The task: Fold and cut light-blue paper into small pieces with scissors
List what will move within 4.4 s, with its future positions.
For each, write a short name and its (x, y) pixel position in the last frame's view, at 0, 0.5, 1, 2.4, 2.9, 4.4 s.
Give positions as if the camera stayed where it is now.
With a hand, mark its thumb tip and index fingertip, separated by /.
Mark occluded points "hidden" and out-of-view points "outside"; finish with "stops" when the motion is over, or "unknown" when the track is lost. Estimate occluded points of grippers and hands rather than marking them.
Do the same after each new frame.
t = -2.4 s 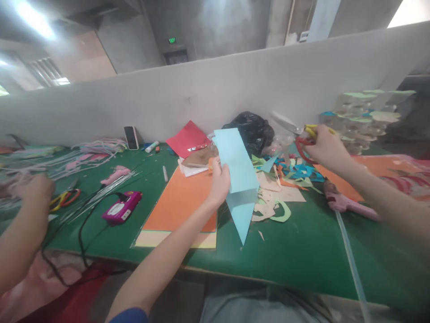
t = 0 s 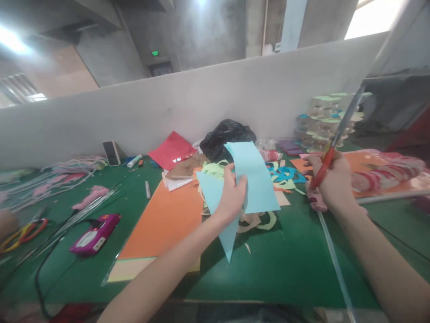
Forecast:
red and yellow scissors: (329, 153) (306, 160) (287, 166) (259, 190) (271, 217) (271, 217)
creased light-blue paper square: (220, 208) (221, 206) (219, 198) (191, 200) (212, 197) (218, 206)
light-blue rectangular paper strips: (254, 177) (269, 191) stops
left hand: (245, 176)/(240, 167) (246, 183)/(239, 173) (244, 216)/(237, 196) (178, 212)/(175, 196) (183, 215)/(178, 196) (201, 210)/(201, 210)

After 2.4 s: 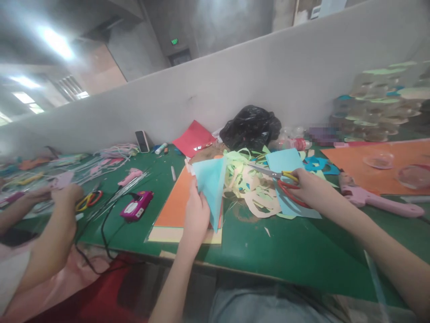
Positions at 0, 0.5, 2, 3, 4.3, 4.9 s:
red and yellow scissors: (281, 178) (293, 204) stops
creased light-blue paper square: (212, 182) (232, 180) (238, 188) (251, 170) (256, 178) (255, 180)
left hand: (201, 192)/(197, 178) (205, 194)/(201, 178) (222, 191)/(221, 192) (233, 188)/(235, 184) (230, 177)/(228, 175) (229, 174)/(223, 185)
right hand: (285, 186)/(289, 179) (280, 181)/(277, 165) (277, 187)/(278, 199) (281, 170)/(280, 177) (277, 170)/(275, 174) (274, 172)/(287, 184)

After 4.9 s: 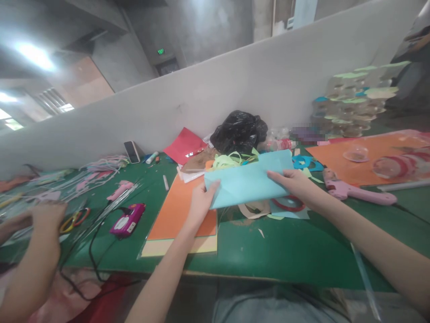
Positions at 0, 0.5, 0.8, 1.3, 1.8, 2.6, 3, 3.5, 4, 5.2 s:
creased light-blue paper square: (246, 183) (248, 184) (248, 185) (248, 185) (249, 186) (247, 187) (244, 189) (241, 197) (240, 200) (239, 192)
left hand: (221, 180)/(216, 191) (216, 179)/(214, 193) (215, 178)/(216, 182) (211, 178)/(214, 186) (210, 178)/(209, 190) (210, 180)/(209, 191) (211, 181)/(211, 190) (237, 200)/(231, 184) (244, 226)/(240, 206) (192, 203)/(205, 201)
right hand: (264, 174)/(277, 185) (266, 172)/(282, 180) (267, 172)/(283, 181) (267, 172)/(280, 181) (268, 171)/(276, 183) (265, 174)/(281, 183) (265, 177)/(278, 187) (259, 186)/(257, 189) (259, 187)/(256, 189) (307, 172)/(289, 183)

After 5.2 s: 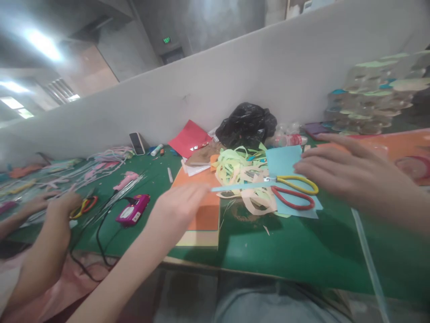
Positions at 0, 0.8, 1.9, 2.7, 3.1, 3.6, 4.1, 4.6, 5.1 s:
creased light-blue paper square: (245, 187) (254, 164) (264, 158) (269, 190) (240, 161) (253, 167) (255, 179) stops
left hand: (197, 196)/(209, 195) (239, 169)/(237, 175) (240, 177)/(243, 178) (251, 177)/(249, 171) (225, 165)/(219, 160) (235, 169)/(231, 162) (226, 166)/(226, 167) (221, 165)/(225, 169) (221, 165)/(225, 167)
right hand: (322, 168)/(299, 180) (258, 172)/(260, 181) (269, 166)/(272, 174) (279, 173)/(265, 177) (268, 171)/(257, 171) (278, 162)/(276, 164) (278, 164)/(287, 174) (278, 160)/(292, 174) (279, 160)/(288, 175)

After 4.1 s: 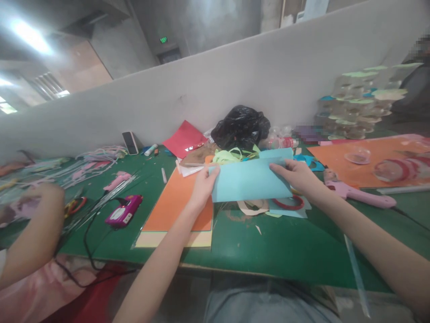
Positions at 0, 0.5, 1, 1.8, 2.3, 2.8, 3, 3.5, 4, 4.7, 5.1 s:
creased light-blue paper square: (249, 179) (248, 179) (248, 179) (253, 184) (250, 187) (239, 176) (239, 175) (216, 164) (246, 182) (252, 185) (250, 186)
left hand: (220, 167)/(220, 168) (215, 166)/(219, 170) (215, 166)/(220, 168) (247, 172)/(246, 165) (271, 165)/(259, 173) (253, 148)/(246, 157) (253, 148)/(246, 157) (216, 135)/(215, 142) (249, 150)/(243, 160) (253, 151)/(248, 161) (250, 150)/(248, 159)
right hand: (270, 165)/(279, 175) (270, 162)/(284, 175) (271, 161)/(280, 177) (268, 162)/(279, 178) (270, 163)/(280, 178) (262, 166)/(269, 179) (264, 164)/(274, 180) (275, 156)/(276, 170) (274, 155)/(270, 165) (271, 153)/(273, 170) (275, 153)/(271, 166)

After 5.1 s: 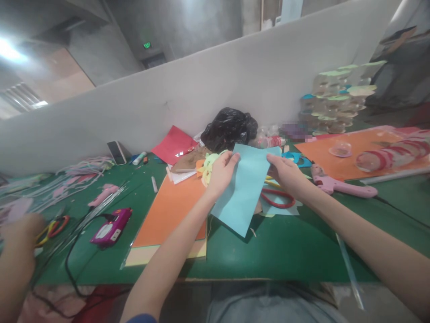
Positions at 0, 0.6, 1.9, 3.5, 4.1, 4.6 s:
creased light-blue paper square: (242, 189) (244, 198) (229, 161) (232, 157) (241, 168) (239, 161)
left hand: (239, 153)/(238, 162) (274, 149)/(274, 141) (218, 115)/(213, 124) (236, 163)/(235, 168) (232, 160)/(235, 161) (225, 170)/(224, 162)
right hand: (263, 154)/(261, 168) (263, 156)/(267, 173) (252, 169)/(264, 184) (244, 197)/(251, 156) (264, 169)/(255, 169) (260, 167)/(257, 174)

